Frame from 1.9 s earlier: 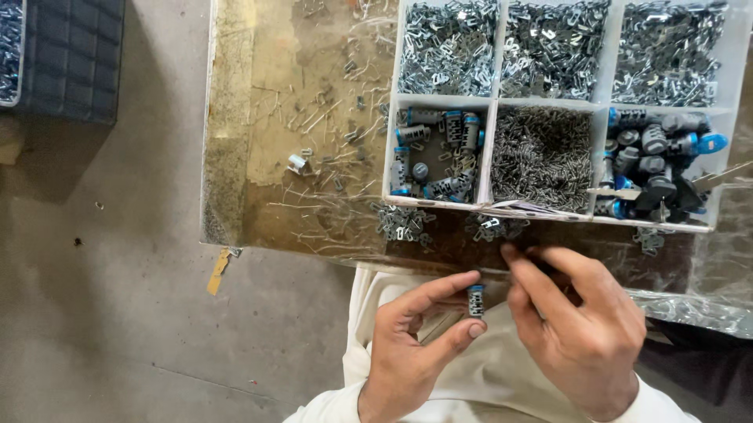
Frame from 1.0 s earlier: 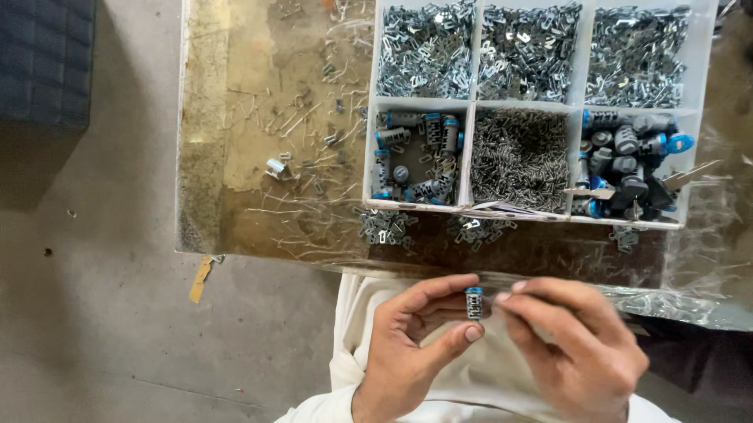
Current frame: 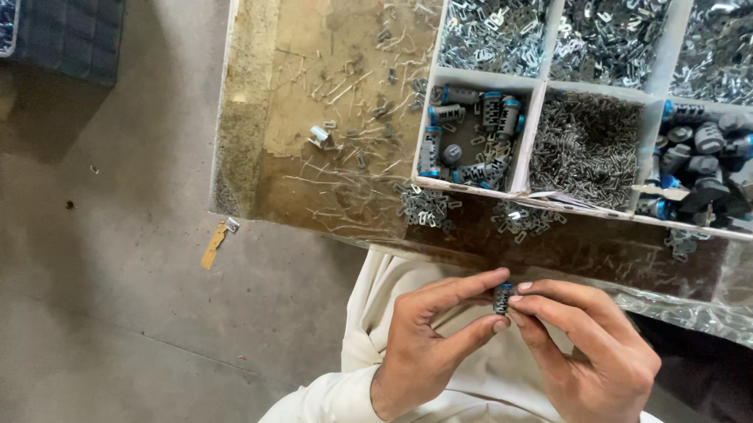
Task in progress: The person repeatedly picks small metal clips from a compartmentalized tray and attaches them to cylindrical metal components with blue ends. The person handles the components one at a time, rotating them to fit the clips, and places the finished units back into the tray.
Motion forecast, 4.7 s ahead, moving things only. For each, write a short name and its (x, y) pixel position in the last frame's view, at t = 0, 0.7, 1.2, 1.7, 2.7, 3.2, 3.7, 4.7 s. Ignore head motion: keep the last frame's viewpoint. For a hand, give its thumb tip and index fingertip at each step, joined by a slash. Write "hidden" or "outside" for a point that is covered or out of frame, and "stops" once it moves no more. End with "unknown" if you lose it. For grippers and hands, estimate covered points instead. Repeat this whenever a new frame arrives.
grey lock cylinder with blue end: (502, 298) (433, 270) (474, 289) (487, 295) (521, 310) (521, 307) (530, 309) (509, 330)
bunch of black-headed keys: (709, 202) (709, 202) (709, 202) (709, 202) (709, 202) (709, 202) (709, 202) (577, 336)
left hand: (505, 326)/(505, 271) (441, 299)/(431, 250) (477, 319)/(472, 265) (491, 324)/(486, 271) (524, 340)/(517, 290) (522, 338)/(520, 286) (520, 326)/(531, 287) (509, 348)/(509, 316)
right hand: (518, 308)/(527, 294) (466, 276)/(457, 238) (490, 300)/(498, 287) (533, 319)/(533, 293) (618, 307)/(637, 290) (536, 327)/(544, 308) (545, 316)/(555, 288) (596, 321)/(584, 306)

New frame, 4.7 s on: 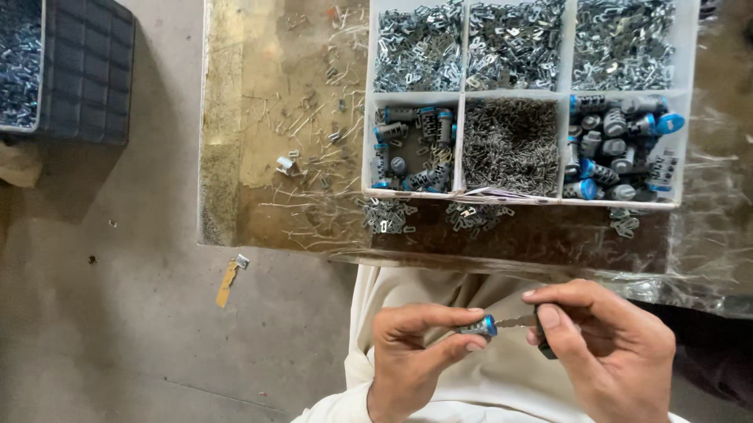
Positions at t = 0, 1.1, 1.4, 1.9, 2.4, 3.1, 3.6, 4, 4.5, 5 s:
grey lock cylinder with blue end: (398, 166) (418, 241) (424, 263) (483, 274) (496, 224) (520, 126) (520, 131) (516, 130) (515, 129) (516, 124)
left hand: (478, 344)/(475, 314) (429, 289)/(432, 261) (427, 280)/(421, 241) (481, 306)/(464, 251) (524, 179)/(530, 117) (524, 175)/(539, 110) (523, 183)/(534, 119) (518, 183)/(532, 119) (516, 186)/(534, 117) (520, 169)/(533, 105)
right hand: (555, 309)/(544, 296) (396, 191)/(404, 165) (452, 268)/(449, 241) (510, 297)/(513, 273) (550, 186)/(558, 142) (559, 166)/(563, 147) (561, 163)/(563, 150) (556, 163)/(565, 157) (559, 168)/(571, 159) (539, 189)/(550, 159)

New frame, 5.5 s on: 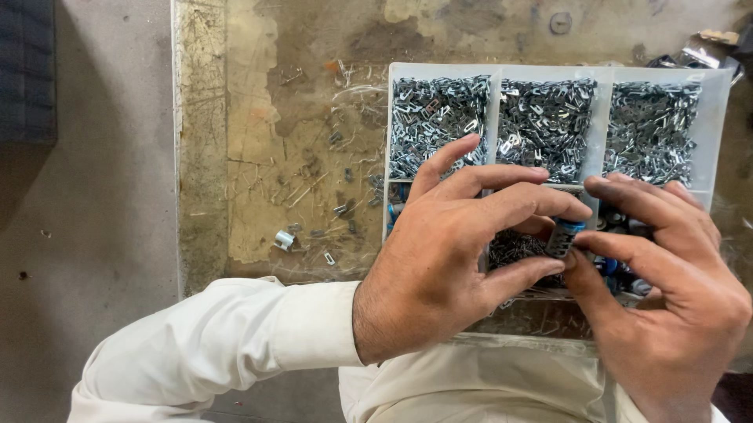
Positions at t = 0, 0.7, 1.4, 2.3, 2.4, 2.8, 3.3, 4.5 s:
grey lock cylinder with blue end: (564, 237) (565, 244) (568, 242) (566, 253) (569, 254) (566, 245) (563, 241) outside
left hand: (561, 277)/(583, 203) (549, 282)/(582, 221) (560, 282)/(583, 210) (558, 289)/(583, 227) (557, 293)/(581, 230) (555, 282)/(582, 219) (552, 275)/(579, 215) outside/(615, 422)
right hand: (570, 254)/(583, 237) (574, 265)/(588, 253) (590, 246)/(601, 243) (593, 257)/(603, 262) (588, 253)/(599, 262) (579, 260)/(598, 249) (578, 264)/(590, 249) outside

